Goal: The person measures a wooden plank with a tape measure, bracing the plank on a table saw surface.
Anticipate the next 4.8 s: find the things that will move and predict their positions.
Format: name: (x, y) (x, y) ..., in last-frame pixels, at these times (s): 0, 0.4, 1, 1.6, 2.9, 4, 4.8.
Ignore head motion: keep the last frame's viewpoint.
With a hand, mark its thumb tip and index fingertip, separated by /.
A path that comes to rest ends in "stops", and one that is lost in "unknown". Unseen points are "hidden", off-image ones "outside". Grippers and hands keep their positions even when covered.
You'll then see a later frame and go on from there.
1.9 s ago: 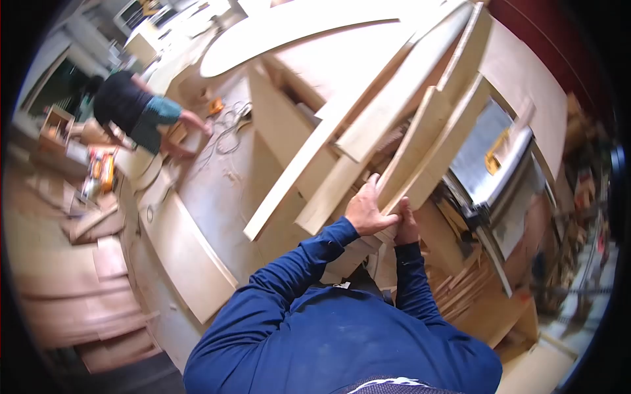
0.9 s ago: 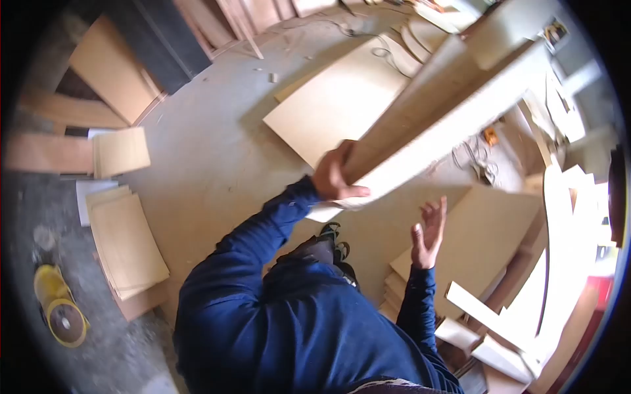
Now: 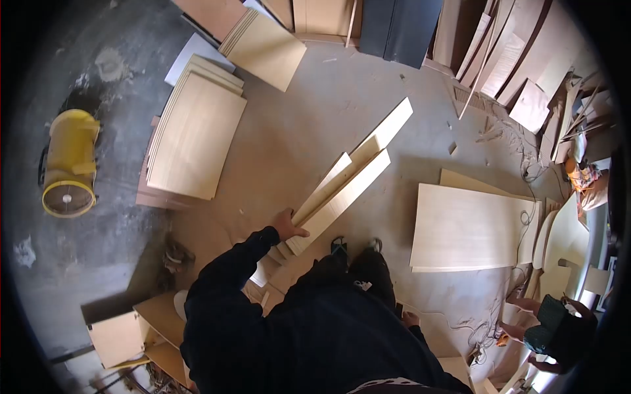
bundle of pale wood offcuts: (335, 189) (369, 116) (380, 77) (371, 96) hidden hidden hidden
left hand: (307, 234)/(294, 215) (327, 149)/(320, 136) (343, 77)/(343, 72) (325, 82)/(325, 77) (404, 194)/(398, 189) (425, 377)/(425, 376) outside
right hand: (405, 310)/(404, 310) (396, 267)/(394, 271) (382, 173)/(382, 183) (337, 159)/(333, 167) (343, 255)/(331, 250) outside outside

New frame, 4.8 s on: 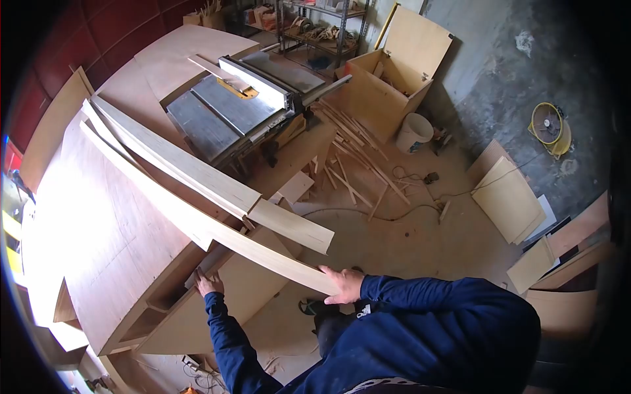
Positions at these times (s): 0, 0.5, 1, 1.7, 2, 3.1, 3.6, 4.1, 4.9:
yellow and black tape measure: hidden hidden hidden hidden hidden (325, 212) (335, 171) (255, 122) (252, 140)
left hand: (215, 272)/(197, 267) (224, 275)/(208, 272) (200, 271)/(189, 273) (218, 339)/(216, 336) (185, 291)/(184, 290) (345, 209)/(320, 208) (350, 169)/(335, 162) (259, 120)/(256, 123) (244, 136)/(247, 137)
right hand: (329, 300)/(323, 266) (326, 299)/(325, 266) (325, 300)/(318, 269) (323, 299)/(325, 271) (322, 297)/(325, 271) (344, 190)/(332, 203) (338, 165)/(333, 167) (259, 90)/(252, 91) (247, 86)/(233, 77)

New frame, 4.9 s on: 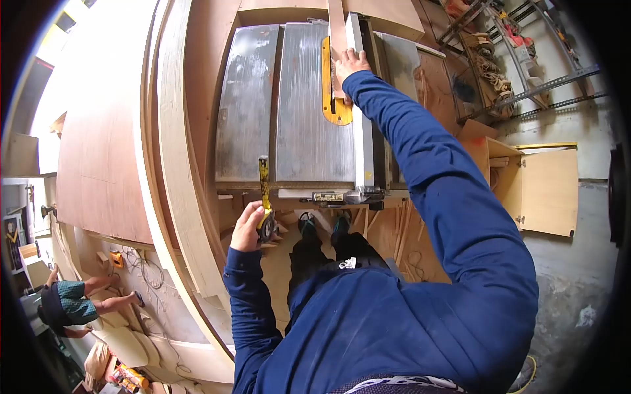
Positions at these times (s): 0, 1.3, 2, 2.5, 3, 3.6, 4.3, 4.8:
yellow and black tape measure: (265, 223) (269, 115) (284, 106) (293, 96) (307, 95) stops
left hand: (260, 209)/(267, 205) (278, 112)/(272, 114) (290, 103)/(282, 104) (292, 96)/(292, 95) (305, 94)/(301, 91) stops
right hand: (349, 92)/(343, 62) (416, 199)/(407, 195) (396, 206)/(386, 198) (375, 205)/(373, 202) (368, 208)/(381, 198) (368, 207)/(375, 199) stops

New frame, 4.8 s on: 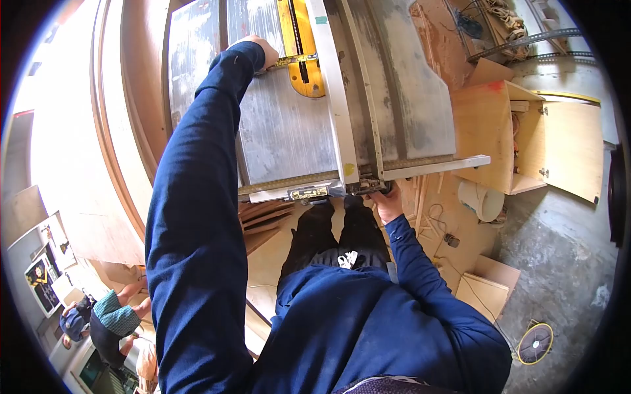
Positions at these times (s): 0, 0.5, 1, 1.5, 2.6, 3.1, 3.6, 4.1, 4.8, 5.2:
yellow and black tape measure: (266, 66) (267, 66) (268, 66) (268, 66) (263, 64) (273, 212) (247, 250) (227, 77) (232, 73) (231, 71)
left hand: (267, 66)/(262, 60) (266, 68)/(262, 62) (266, 61)/(263, 59) (265, 63)/(262, 61) (258, 65)/(257, 61) (283, 208)/(280, 205) (253, 234)/(250, 231) (234, 70)/(226, 72) stops
right hand: (370, 189)/(373, 179) (371, 192)/(373, 180) (422, 161)/(417, 155) (426, 168)/(418, 160) (403, 155)/(398, 150) (349, 228)/(345, 224) (345, 227)/(344, 219) (368, 235)/(369, 228) stops

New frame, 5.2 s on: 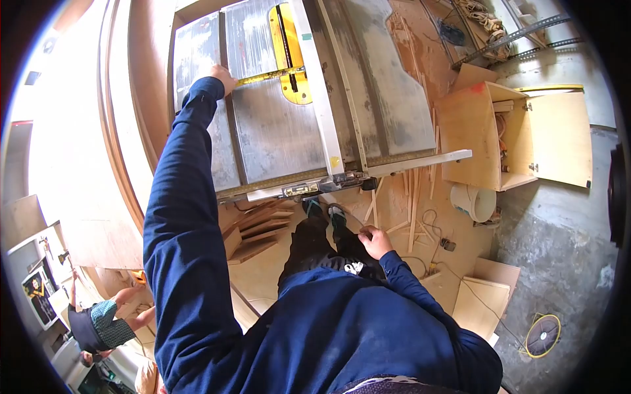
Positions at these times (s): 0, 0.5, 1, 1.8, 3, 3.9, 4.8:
yellow and black tape measure: (231, 84) (231, 85) (163, 163) (255, 378) (155, 280) hidden hidden
long wide pale plank: (120, 113) (120, 113) (120, 113) (120, 113) (120, 113) (226, 311) (302, 352)
left hand: (237, 83)/(223, 82) (235, 78)/(223, 81) (157, 136)/(150, 119) (244, 381)/(246, 374) (153, 278)/(148, 281) (227, 335)/(229, 310) (300, 369)/(304, 364)
right hand: (361, 235)/(363, 231) (361, 234)/(362, 230) (357, 233)/(357, 229) (261, 194)/(259, 189) (207, 303)/(208, 274) (286, 390)/(299, 385) (331, 385)/(337, 382)

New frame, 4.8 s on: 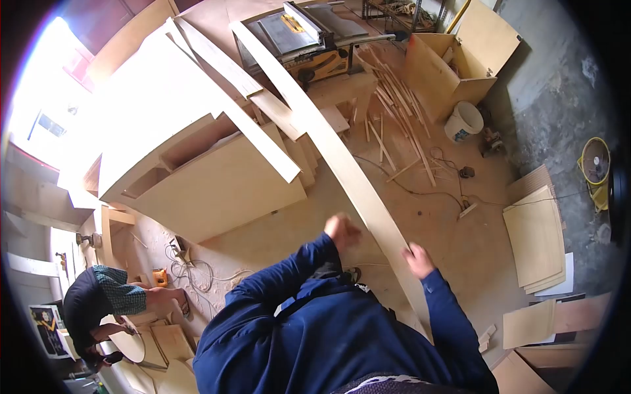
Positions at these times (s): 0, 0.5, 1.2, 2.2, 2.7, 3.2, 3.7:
long wide pale plank: (340, 163) (347, 152) (376, 145) (374, 135) (367, 126) (357, 108) (349, 103)
left hand: (348, 216)/(353, 218) (376, 216)/(376, 221) (369, 125)/(346, 115) (366, 115)/(345, 107) (355, 100)/(335, 94) unknown
right hand: (403, 250)/(410, 252) (410, 269)/(413, 273) (442, 279)/(448, 287) (443, 266)/(450, 272) (437, 243)/(442, 249) (419, 194)/(425, 204) (396, 159)/(405, 171)

